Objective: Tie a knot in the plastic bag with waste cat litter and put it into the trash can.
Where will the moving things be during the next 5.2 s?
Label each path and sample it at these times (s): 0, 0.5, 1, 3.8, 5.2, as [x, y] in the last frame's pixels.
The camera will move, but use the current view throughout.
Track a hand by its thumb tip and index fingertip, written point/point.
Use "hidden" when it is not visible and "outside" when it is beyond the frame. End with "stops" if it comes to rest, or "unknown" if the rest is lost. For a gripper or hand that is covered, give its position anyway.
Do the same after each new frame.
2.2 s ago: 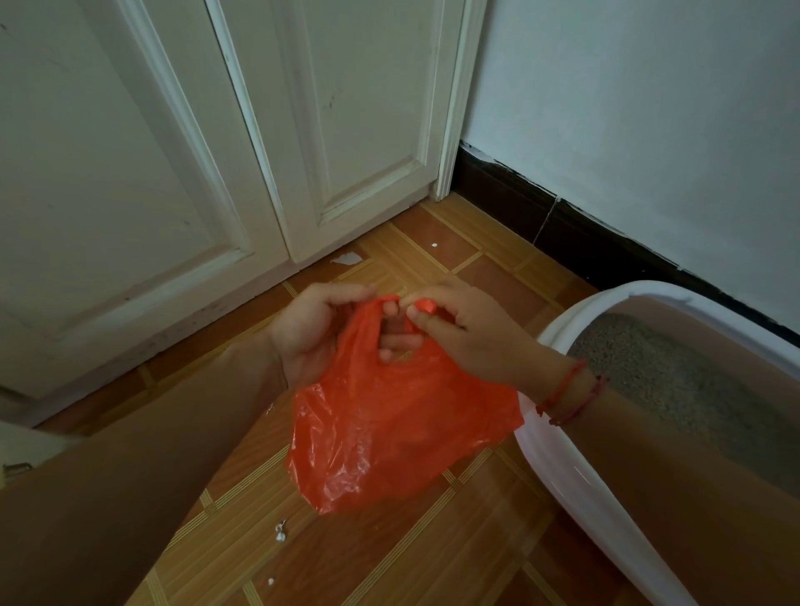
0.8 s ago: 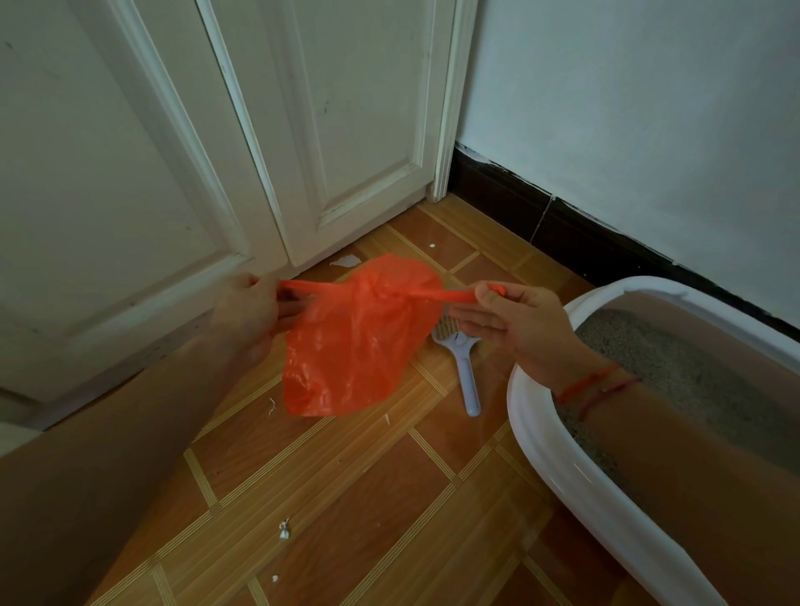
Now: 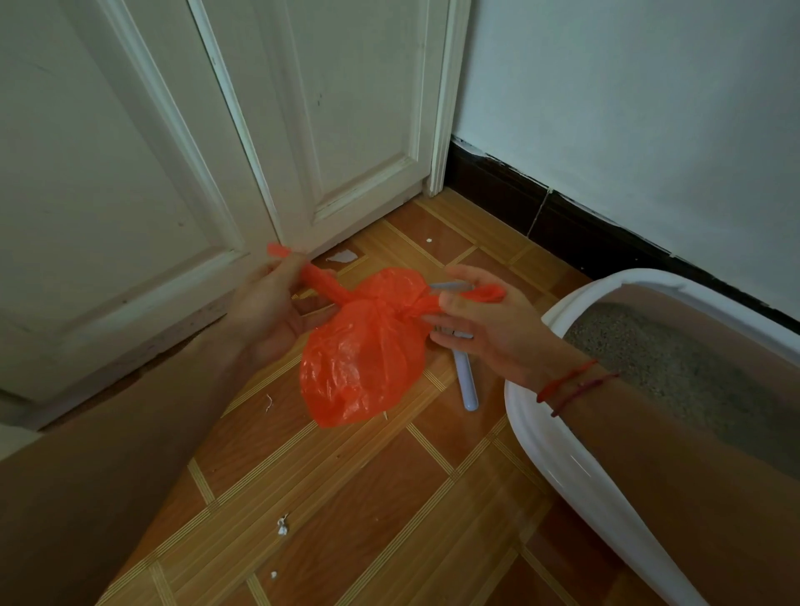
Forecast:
red plastic bag of waste litter: [369, 346] [374, 353] [401, 379] hidden hidden
left hand: [312, 257]/[321, 270] [355, 280]/[358, 278] [430, 335]/[424, 295] unknown
right hand: [442, 298]/[439, 278] [425, 300]/[417, 302] [413, 295]/[407, 293] unknown

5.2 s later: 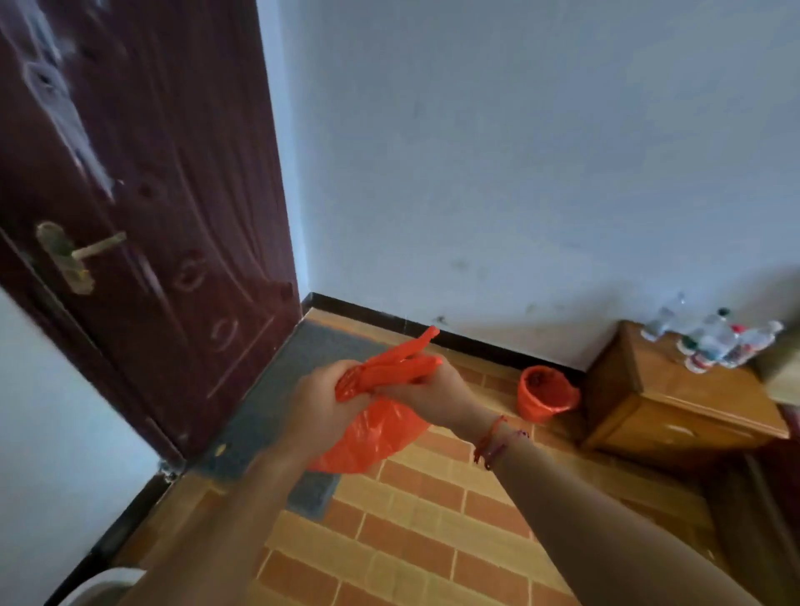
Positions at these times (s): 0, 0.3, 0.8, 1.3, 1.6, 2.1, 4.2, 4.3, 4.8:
red plastic bag of waste litter: [375, 419] [510, 378] [584, 342] [594, 309] [606, 303] [616, 300] [547, 390] [548, 386] [554, 377]
left hand: [375, 400]/[372, 377] [506, 354]/[509, 337] [589, 324]/[587, 317] [587, 302]/[590, 293] [597, 295]/[598, 290] [593, 299]/[599, 292] [540, 386]/[546, 381] [541, 385]/[544, 379] [575, 329]/[562, 324]
right hand: [379, 389]/[373, 371] [526, 363]/[518, 334] [606, 347]/[601, 341] [617, 321]/[614, 321] [628, 312]/[627, 312] [630, 307]/[630, 307] [548, 393]/[550, 386] [551, 390]/[553, 384] [580, 335]/[586, 334]

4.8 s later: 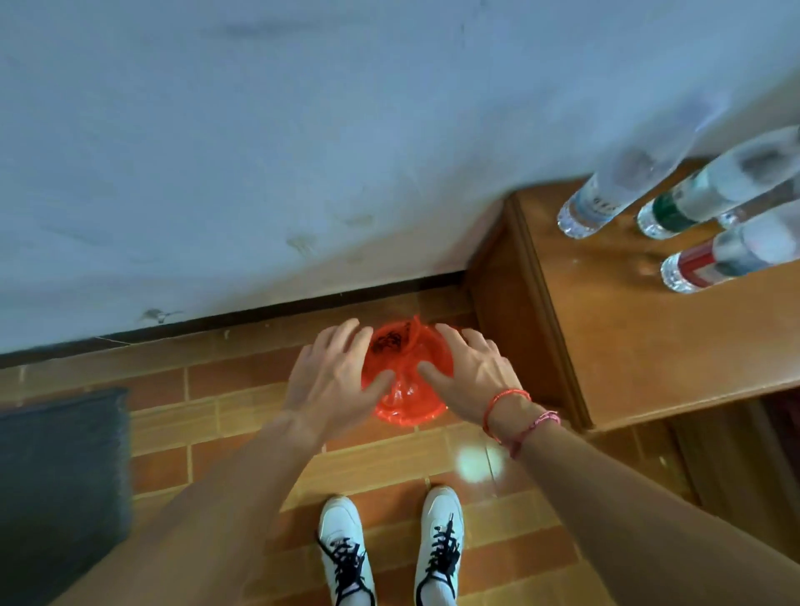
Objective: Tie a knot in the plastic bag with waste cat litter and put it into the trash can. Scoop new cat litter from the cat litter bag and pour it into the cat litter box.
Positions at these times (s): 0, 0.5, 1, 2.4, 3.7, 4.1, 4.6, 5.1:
left hand: [396, 365]/[368, 323] [251, 311]/[164, 157] unknown
right hand: [419, 361]/[435, 322] [534, 270]/[576, 83] unknown

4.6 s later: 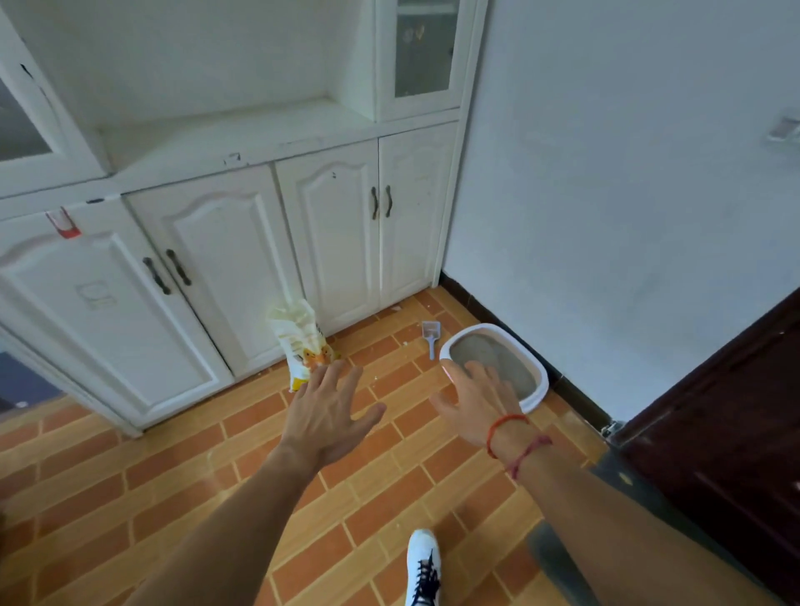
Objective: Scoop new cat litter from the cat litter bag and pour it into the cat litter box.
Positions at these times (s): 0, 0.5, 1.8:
left hand: [382, 403]/[358, 366] [401, 299]/[382, 290] [365, 264]/[352, 268]
right hand: [434, 390]/[443, 364] [440, 299]/[444, 287] [389, 262]/[394, 255]

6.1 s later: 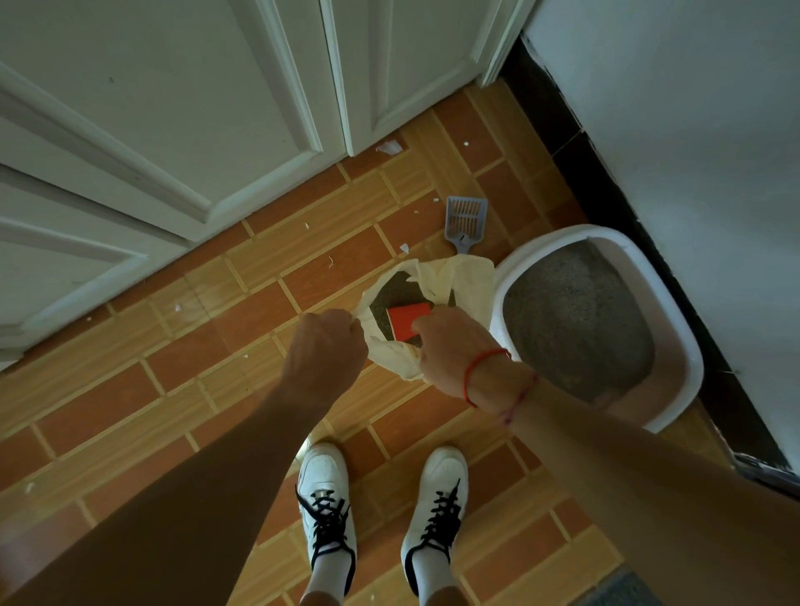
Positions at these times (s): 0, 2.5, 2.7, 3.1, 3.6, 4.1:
cream-white cat litter bag: [422, 312] [427, 321] [422, 320] [415, 334] [431, 334] [429, 325]
red paper cup: [409, 321] hidden [396, 319] [425, 327] [557, 318] [668, 371]
left hand: [349, 313]/[345, 337] [354, 328]/[349, 353] [351, 323]/[350, 353] [352, 328]/[356, 363] [362, 335]/[364, 371] [371, 328]/[366, 356]

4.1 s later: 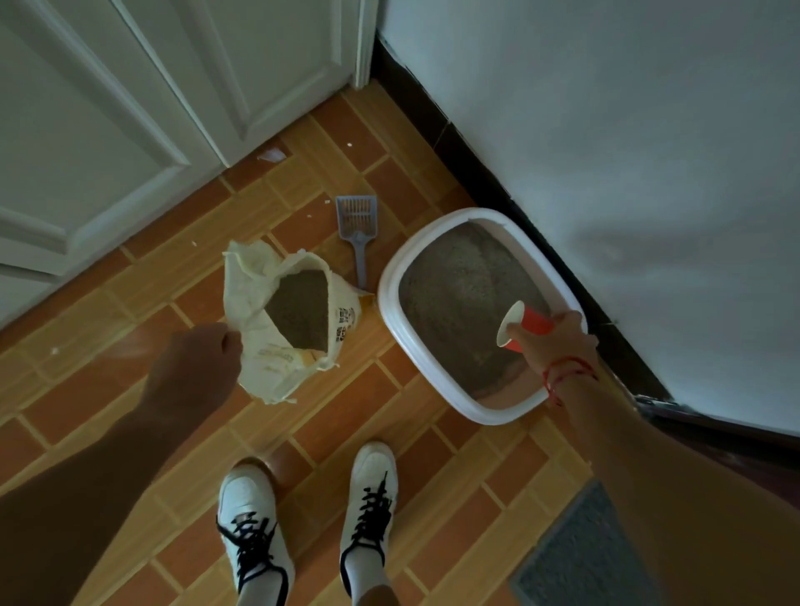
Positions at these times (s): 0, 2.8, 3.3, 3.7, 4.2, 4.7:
cream-white cat litter bag: [290, 320] [250, 302] [248, 314] [261, 314] [252, 305] [263, 319]
red paper cup: [525, 327] [300, 318] [294, 314] [289, 311] [281, 307] [270, 302]
left hand: [225, 331]/[222, 360] [204, 325]/[186, 356] [221, 333]/[199, 359] [223, 325]/[201, 357] [211, 312]/[193, 346] [203, 321]/[204, 356]
right hand: [508, 328]/[551, 319] [285, 306]/[317, 309] unknown

